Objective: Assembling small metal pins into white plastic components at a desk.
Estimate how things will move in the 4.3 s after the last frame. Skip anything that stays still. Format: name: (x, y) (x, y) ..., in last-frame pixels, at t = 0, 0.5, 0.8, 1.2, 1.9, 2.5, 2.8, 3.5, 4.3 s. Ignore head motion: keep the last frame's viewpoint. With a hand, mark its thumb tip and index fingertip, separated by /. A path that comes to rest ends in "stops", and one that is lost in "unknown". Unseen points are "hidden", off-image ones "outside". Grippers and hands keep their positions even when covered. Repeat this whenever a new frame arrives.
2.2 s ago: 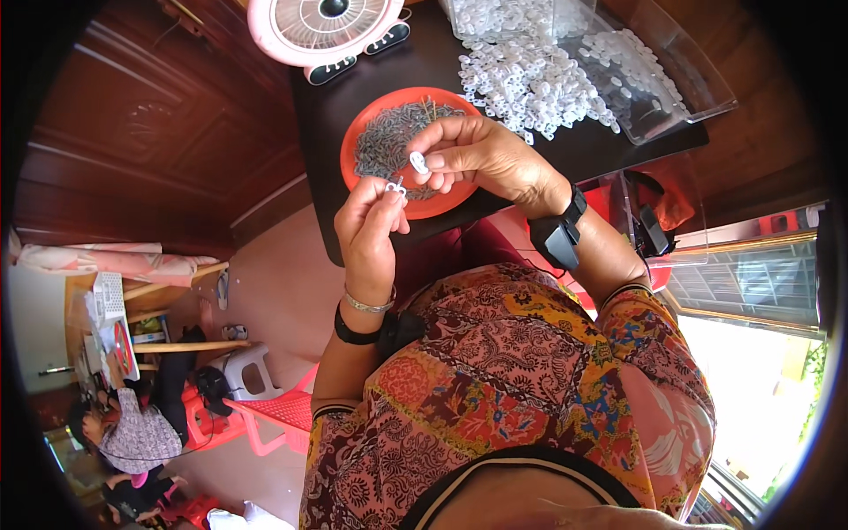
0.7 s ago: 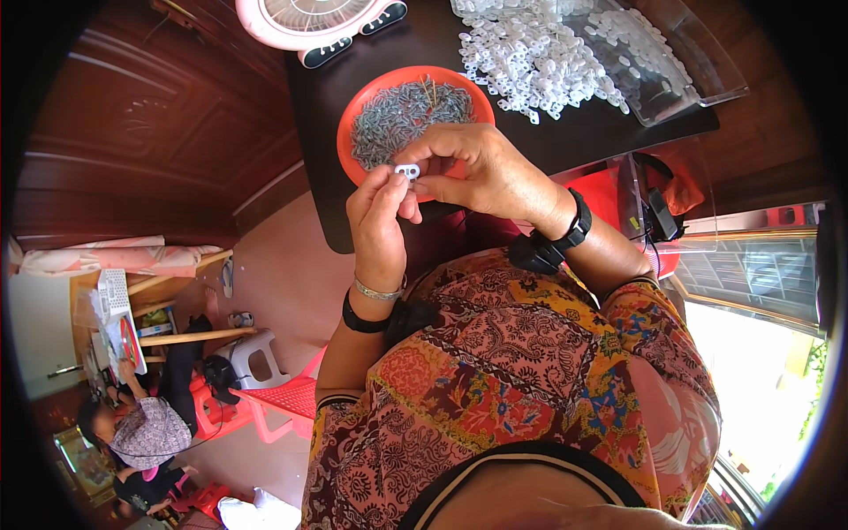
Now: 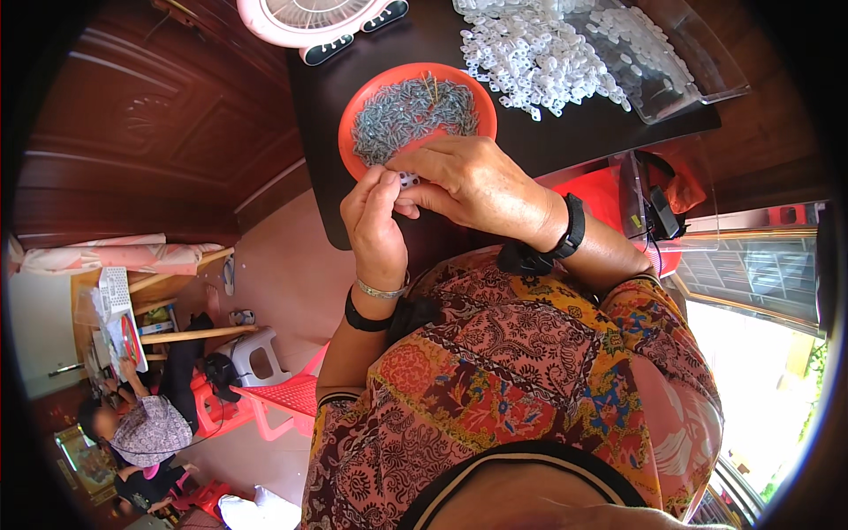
right hand: (412, 199)/(398, 168) (410, 204)/(410, 185) (410, 207)/(402, 180) (412, 206)/(403, 178) (425, 192)/(416, 157) (544, 41)/(540, 29) (514, 80)/(510, 75) (494, 83)/(497, 80) (477, 93)/(469, 86)

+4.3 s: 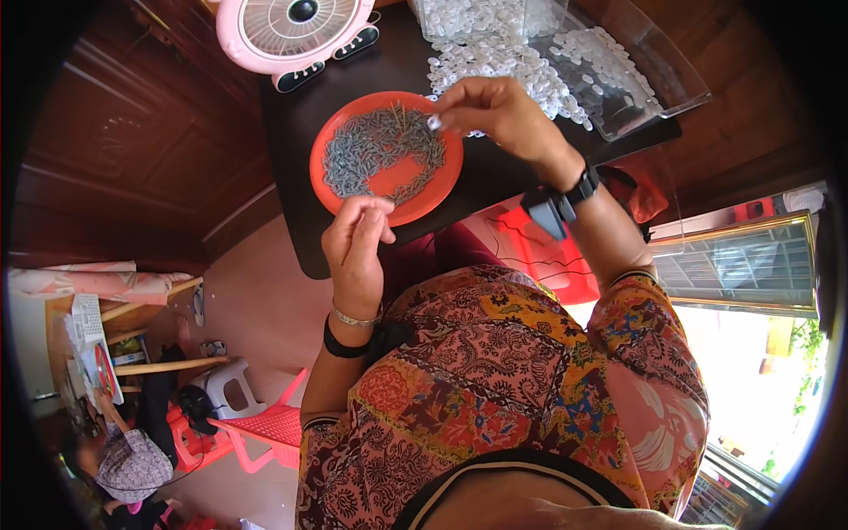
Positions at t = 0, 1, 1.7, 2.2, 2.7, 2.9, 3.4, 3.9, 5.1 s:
white plastic clip base: (433, 122) (359, 217) (357, 218) (356, 219) (358, 219) (355, 221) (370, 209) (376, 215) (350, 227)
small metal pin: hidden hidden hidden hidden hidden hidden (373, 177) (377, 207) (353, 219)
left hand: (375, 208)/(389, 212) (358, 220)/(367, 233) (356, 220)/(361, 236) (355, 221)/(362, 235) (357, 222)/(362, 236) (353, 224)/(361, 235) (369, 211)/(374, 226) (374, 217)/(380, 234) (345, 227)/(353, 241)
right hand: (447, 121)/(438, 115) (402, 169)/(398, 163) (395, 162)/(396, 157) (410, 153)/(409, 146) (387, 179)/(389, 170) (391, 173)/(390, 164) (387, 175)/(384, 178) (380, 200)/(384, 210) (523, 75)/(523, 69)

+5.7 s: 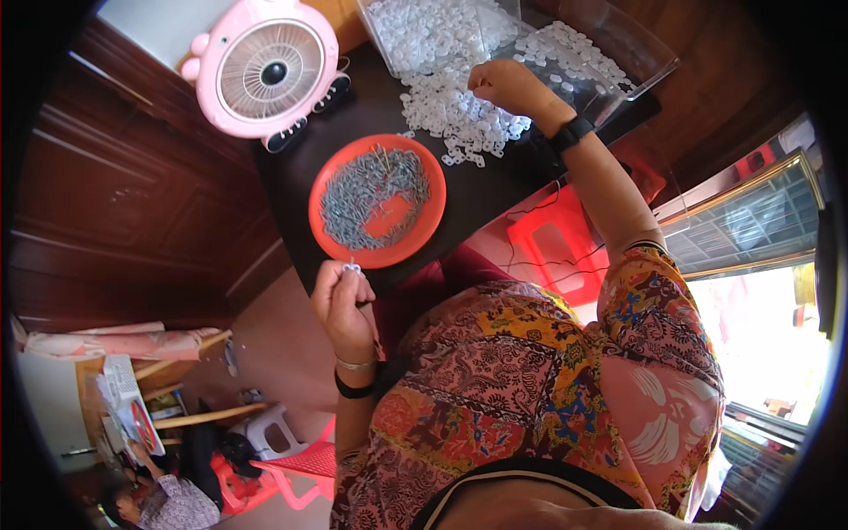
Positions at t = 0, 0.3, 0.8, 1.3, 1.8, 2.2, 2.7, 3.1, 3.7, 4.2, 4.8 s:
white plastic clip base: (351, 268) (355, 267) (376, 260) (372, 229) (372, 240) (374, 243) stops
small metal pin: (352, 260) (355, 258) (377, 252) (376, 246) (376, 239) (376, 234) (381, 237) hidden hidden hidden hidden
white oval plastic cap: hidden (451, 78) (428, 123) (378, 218) (377, 234) (382, 217) (383, 226) (378, 233) stops
left hand: (348, 270)/(357, 282) (351, 269)/(360, 281) (371, 262)/(381, 270) (369, 234)/(383, 241) (365, 243)/(377, 253) (374, 244)/(376, 265) (377, 247)/(379, 266) (376, 246)/(386, 259) (371, 245)/(387, 230) (382, 244)/(391, 255) (377, 243)/(389, 253)
right hand: (476, 91)/(473, 89) (458, 79)/(450, 78) (435, 113)/(426, 114) (384, 207)/(371, 204) (388, 237)/(381, 233) (387, 211)/(374, 209) (386, 220)/(373, 219) (384, 234)/(371, 226) (393, 252)/(370, 237) (389, 235)/(376, 229) (391, 240)/(378, 231)

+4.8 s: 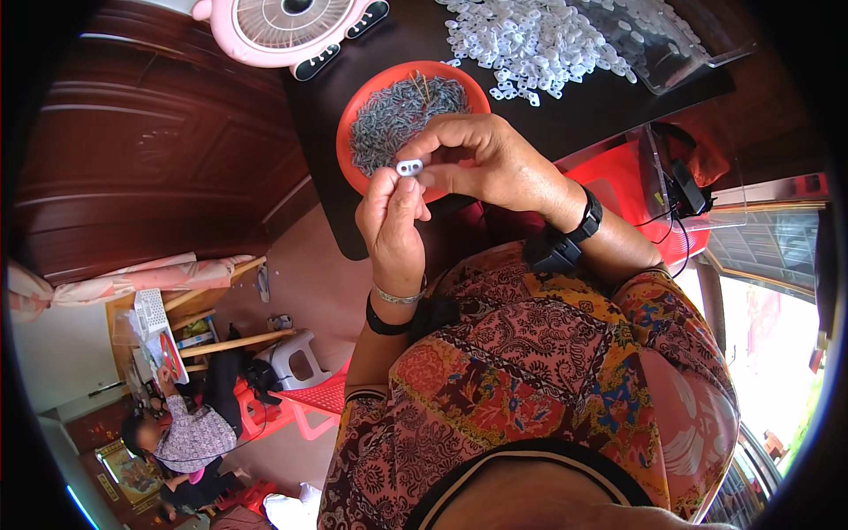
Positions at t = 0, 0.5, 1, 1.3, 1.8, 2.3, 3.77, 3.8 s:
white plastic clip base: (409, 172) (416, 175) (415, 183) (413, 187) (414, 195) (413, 189) hidden hidden
white oval plastic cap: (409, 167) (416, 169) (415, 176) (414, 182) (414, 192) (412, 183) hidden hidden
left hand: (407, 177)/(421, 189) (404, 176)/(424, 177) (397, 176)/(415, 198) (395, 185)/(412, 208) (393, 190)/(409, 214) (393, 187)/(415, 201) (397, 195)/(419, 207) (398, 195)/(419, 207)
right hand: (422, 175)/(409, 164) (429, 199)/(413, 169) (422, 203)/(408, 171) (421, 206)/(409, 179) (417, 208)/(409, 186) (418, 205)/(408, 177) (513, 48)/(518, 24) (547, 15)/outside

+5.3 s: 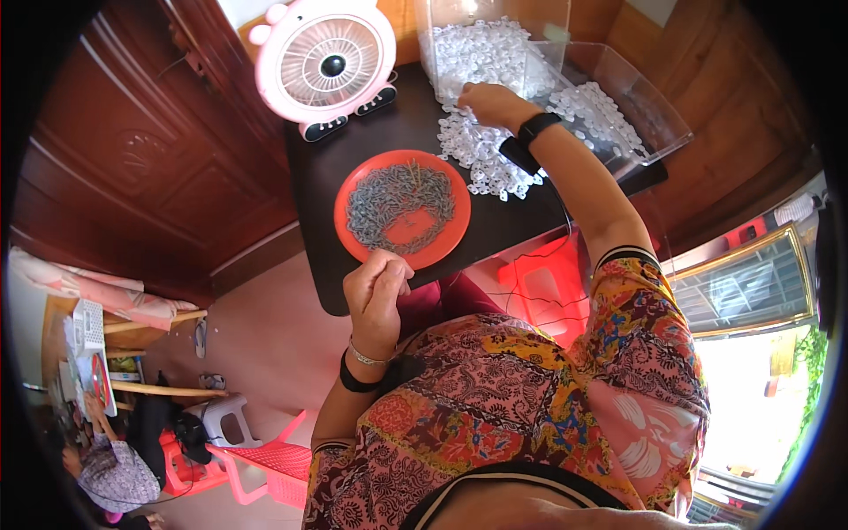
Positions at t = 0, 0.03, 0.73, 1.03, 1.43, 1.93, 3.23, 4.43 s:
left hand: (394, 263)/(405, 277) (392, 264)/(403, 277) (379, 261)/(392, 273) (390, 259)/(403, 271) (391, 261)/(403, 273) (385, 264)/(398, 275) (391, 265)/(401, 280) (379, 257)/(388, 268)
right hand: (476, 110)/(464, 108) (477, 110)/(469, 109) (472, 114)/(474, 116) (450, 151)/(442, 147) (470, 126)/(468, 125) (462, 125)/(458, 123) (448, 153)/(448, 145) (396, 257)/(390, 248)

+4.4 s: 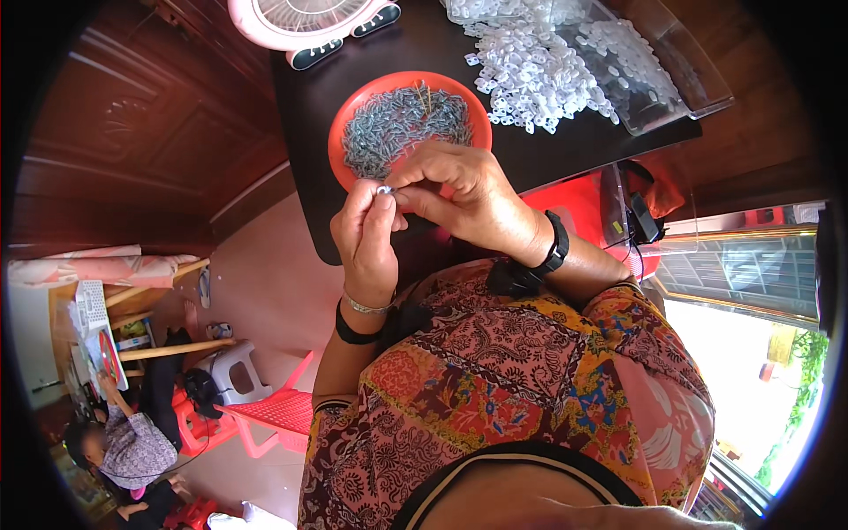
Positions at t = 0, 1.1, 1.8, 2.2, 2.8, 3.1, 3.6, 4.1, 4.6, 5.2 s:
white plastic clip base: (384, 191) (370, 196) (371, 197) (390, 197) (410, 204) (412, 209) (407, 203) (415, 217) (401, 214) (399, 215)
small metal pin: hidden hidden (397, 154) (397, 174) (410, 197) (410, 203) (410, 193) (408, 199) (405, 204) (403, 206)
left hand: (385, 195)/(395, 207) (365, 200)/(378, 208) (369, 200)/(380, 210) (387, 200)/(394, 213) (407, 206)/(412, 224) (413, 209)/(413, 228) (405, 205)/(405, 225) (408, 215)/(400, 237) (400, 214)/(397, 235) (394, 218)/(393, 236)
right hand: (405, 195)/(398, 185) (425, 152)/(425, 146) (414, 146)/(412, 138) (410, 165)/(403, 157) (414, 192)/(409, 186) (415, 198)/(410, 192) (425, 169)/(417, 165) (419, 207)/(421, 200) (466, 116)/(465, 107) (502, 31)/(508, 28)

